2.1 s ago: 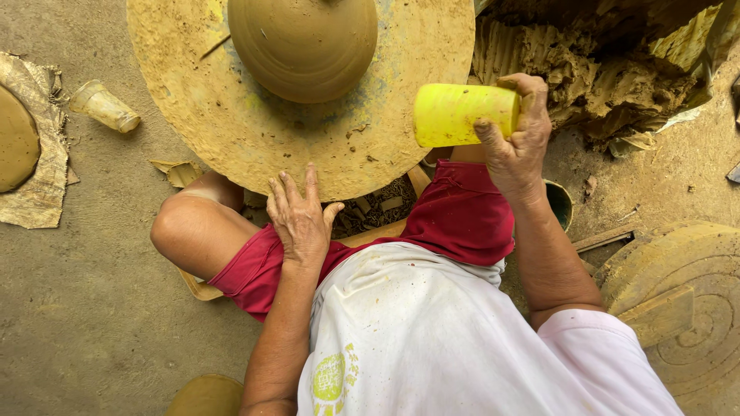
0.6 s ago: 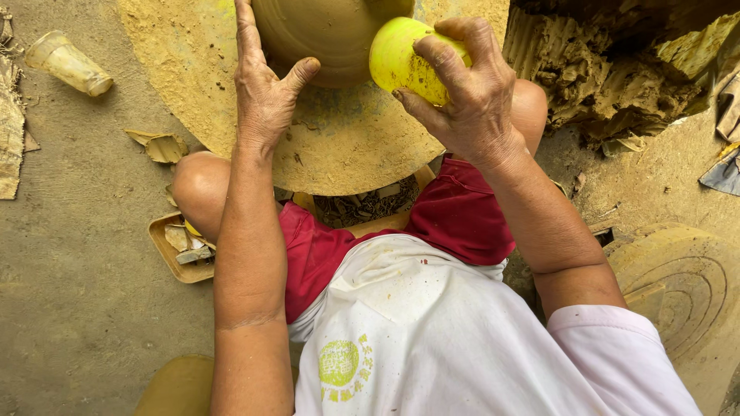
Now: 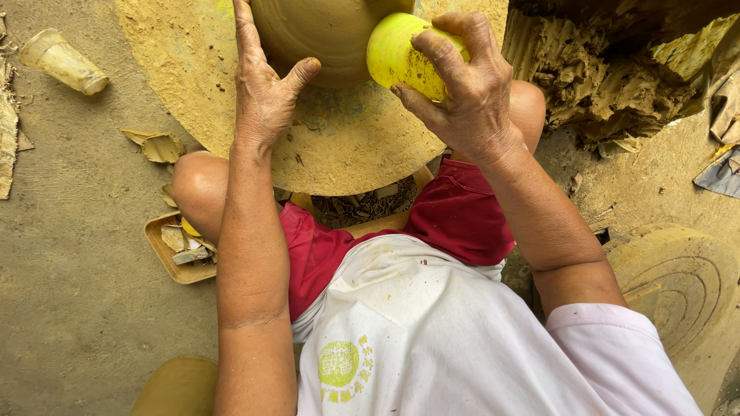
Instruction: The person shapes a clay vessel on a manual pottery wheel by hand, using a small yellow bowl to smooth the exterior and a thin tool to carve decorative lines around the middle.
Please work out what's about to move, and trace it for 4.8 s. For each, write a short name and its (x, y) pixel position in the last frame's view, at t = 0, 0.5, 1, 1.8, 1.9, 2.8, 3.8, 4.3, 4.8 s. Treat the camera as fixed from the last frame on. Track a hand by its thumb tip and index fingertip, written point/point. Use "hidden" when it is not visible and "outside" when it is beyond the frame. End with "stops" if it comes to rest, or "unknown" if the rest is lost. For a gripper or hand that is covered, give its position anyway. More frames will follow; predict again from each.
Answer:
yellow plastic cup: (412, 57) (410, 56) (405, 53) (397, 56) (397, 55) (398, 62) (505, 83) (489, 60) (475, 54)
round clay-covered pottery wheel: (314, 40) (314, 40) (314, 40) (314, 40) (314, 40) (314, 40) (334, 42) (344, 40) (348, 37)
rounded clay vessel: (321, 29) (321, 29) (321, 29) (321, 29) (321, 29) (321, 29) (352, 36) (362, 34) (358, 31)
left hand: (328, 68)/outside (329, 70)/outside (326, 71)/outside (325, 72)/(259, 2) (324, 73)/(258, 1) (324, 74)/(249, 1) (362, 88)/(263, 11) (372, 84)/(276, 10) (369, 84)/(272, 5)
right hand: (402, 87)/(421, 43) (399, 87)/(418, 43) (399, 84)/(410, 41) (394, 85)/(403, 43) (398, 82)/(407, 40) (391, 89)/(404, 46) (493, 109)/(532, 63) (474, 93)/(509, 41) (463, 85)/(494, 39)

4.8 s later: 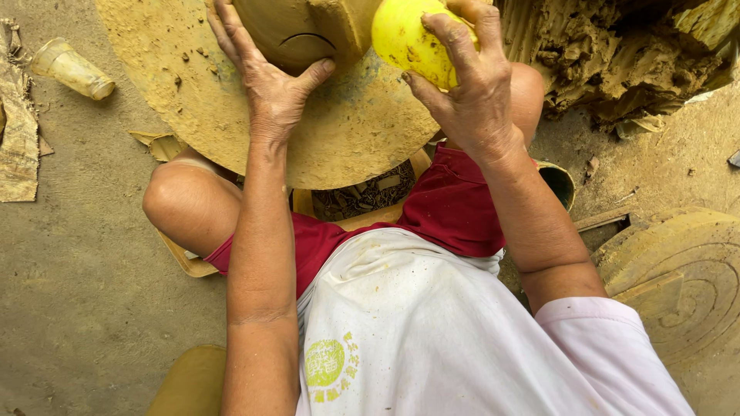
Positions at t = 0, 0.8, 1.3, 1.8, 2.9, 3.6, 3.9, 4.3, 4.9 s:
yellow plastic cup: (419, 40) (391, 42) (390, 41) (388, 41) (386, 39) (385, 39) (381, 40) (379, 42) (386, 38)
left hand: (331, 78)/(220, 6) (313, 78)/outside (310, 79)/outside (309, 80)/outside (307, 81)/outside (304, 86)/outside (306, 83)/outside (306, 81)/outside (311, 81)/outside
right hand: (413, 73)/(431, 24) (384, 75)/(404, 26) (382, 76)/(406, 24) (385, 77)/(406, 20) (386, 70)/(402, 19) (389, 67)/outside (385, 72)/(397, 19) (379, 73)/(394, 21) (389, 58)/outside

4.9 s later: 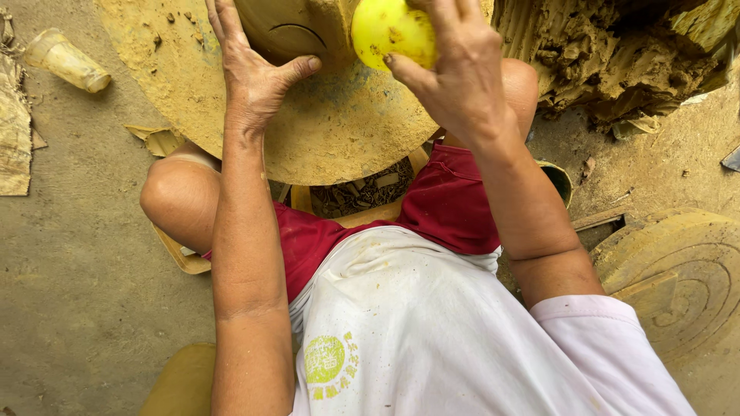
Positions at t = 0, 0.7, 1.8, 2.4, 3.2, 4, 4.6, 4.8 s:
yellow plastic cup: (395, 32) (464, 153) (466, 149) (450, 166) (395, 151) (298, 187) (88, 279) (159, 239)
round clay-covered pottery wheel: (298, 28) (299, 31) (313, 19) (311, 18) (296, 20) stops
rounded clay vessel: (301, 23) (302, 25) (315, 1) outside outside outside stops
left hand: (315, 75)/outside (196, 77)/(118, 65) (399, 213)/(359, 214) (342, 169)/(331, 155) (260, 142)/(194, 158) (253, 219)/(268, 142) (100, 278)/(57, 308) (158, 249)/(141, 261)
right hand: (397, 52)/outside (455, 180)/(474, 119) (457, 181)/(479, 121) (444, 185)/(467, 113) (394, 172)/(401, 114) (309, 226)/(322, 177) (340, 168)/(325, 118) (349, 168)/(325, 117)

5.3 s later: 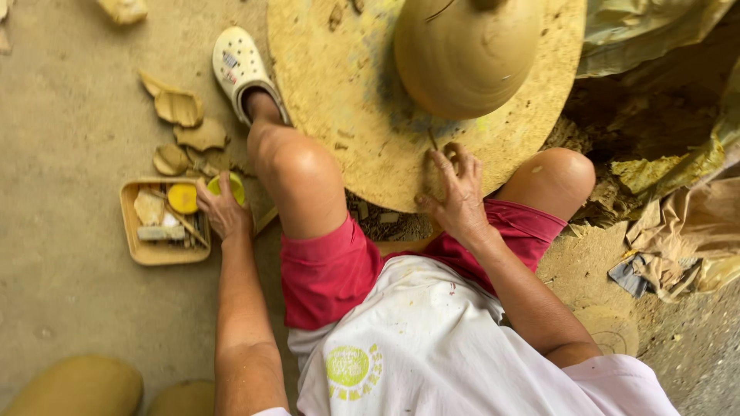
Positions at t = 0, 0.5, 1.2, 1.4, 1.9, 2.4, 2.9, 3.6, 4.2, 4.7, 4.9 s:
yellow plastic cup: (227, 190) (232, 194) (237, 202) (231, 204) hidden hidden hidden (221, 208) (221, 208) hidden hidden
thin wooden carving stick: (432, 140) (432, 140) (432, 140) (432, 140) (432, 140) (450, 149) (499, 176) hidden hidden (546, 171) (581, 166)
left hand: (245, 204)/(226, 174) (241, 214)/(231, 178) (261, 204)/(232, 185) (240, 207)/(233, 207) (350, 220)/(342, 186) (431, 242)/(422, 201) (433, 220)/(415, 175) (179, 252)/(175, 245) (181, 195)/(169, 187) (426, 230)/(396, 171) (421, 239)/(397, 174)
right hand: (418, 201)/(432, 150) (420, 202)/(433, 150) (421, 207)/(433, 158) (417, 207)/(431, 158) (475, 178)/(479, 165) (451, 152)/(448, 143) (472, 177)/(475, 162) (454, 159)/(454, 146) (450, 173)/(451, 149) (510, 178)/(516, 172) (534, 177)/(541, 171)

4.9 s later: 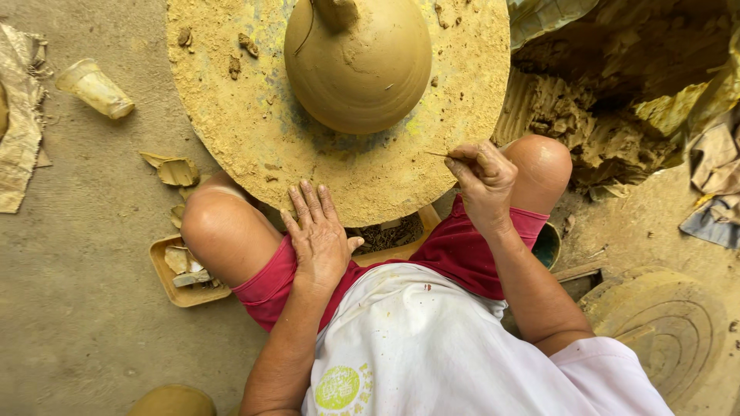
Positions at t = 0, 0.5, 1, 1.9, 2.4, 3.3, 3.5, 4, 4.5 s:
thin wooden carving stick: (443, 155) (413, 110) (381, 88) (333, 49) (330, 49) (328, 49) (331, 49) (345, 57) (367, 63)
left hand: (363, 242)/(320, 185) (336, 188)/(296, 149) (336, 185)/(293, 120) (335, 190)/(291, 128) (335, 190)/(295, 125) (333, 191)/(297, 125) (332, 191)/(296, 124) (333, 189)/(296, 123) (333, 185)/(295, 120)
right hand: (447, 161)/(450, 154) (414, 116)/(426, 105) (394, 96)/(395, 83) (341, 69)/(341, 56) (338, 68)/(339, 56) (337, 69)/(336, 57) (341, 68)/(339, 57) (358, 74)/(359, 62) (380, 78)/(381, 67)

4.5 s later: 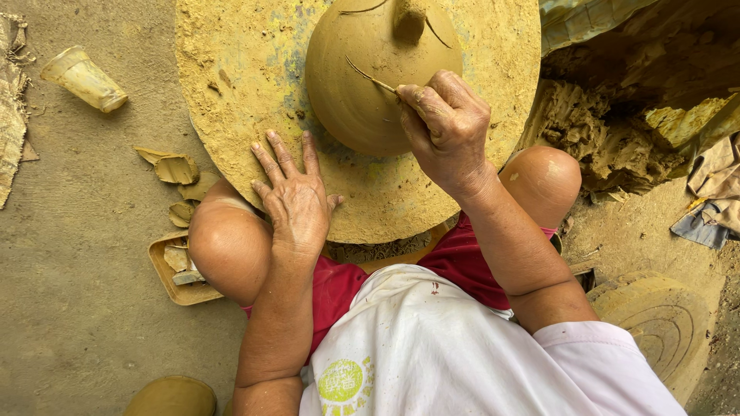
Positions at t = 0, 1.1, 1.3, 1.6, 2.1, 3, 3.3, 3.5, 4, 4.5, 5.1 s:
thin wooden carving stick: (388, 88) (427, 87) (430, 87) (433, 86) (442, 82) (452, 74) (498, 69) (486, 94) (460, 92) (462, 82) (467, 60)
left hand: (342, 199)/(303, 131) (342, 195)/(298, 132) (342, 196)/(298, 132) (340, 196)/(296, 131) (339, 196)/(297, 129) (338, 194)/(306, 132) (334, 189)/(301, 140) (331, 181)/(297, 145) (328, 185)/(284, 120) (328, 184)/(285, 129) (325, 178)/(290, 141)
right hand: (401, 101)/(404, 92) (434, 90)/(443, 83) (436, 89)/(447, 82) (438, 87)/(450, 82) (451, 82)/(461, 75) (461, 72)/(470, 67) (510, 69)/(512, 70) (491, 99)/(491, 97) (462, 108)/(470, 87) (470, 97)/(474, 83) (479, 67)/(480, 63)

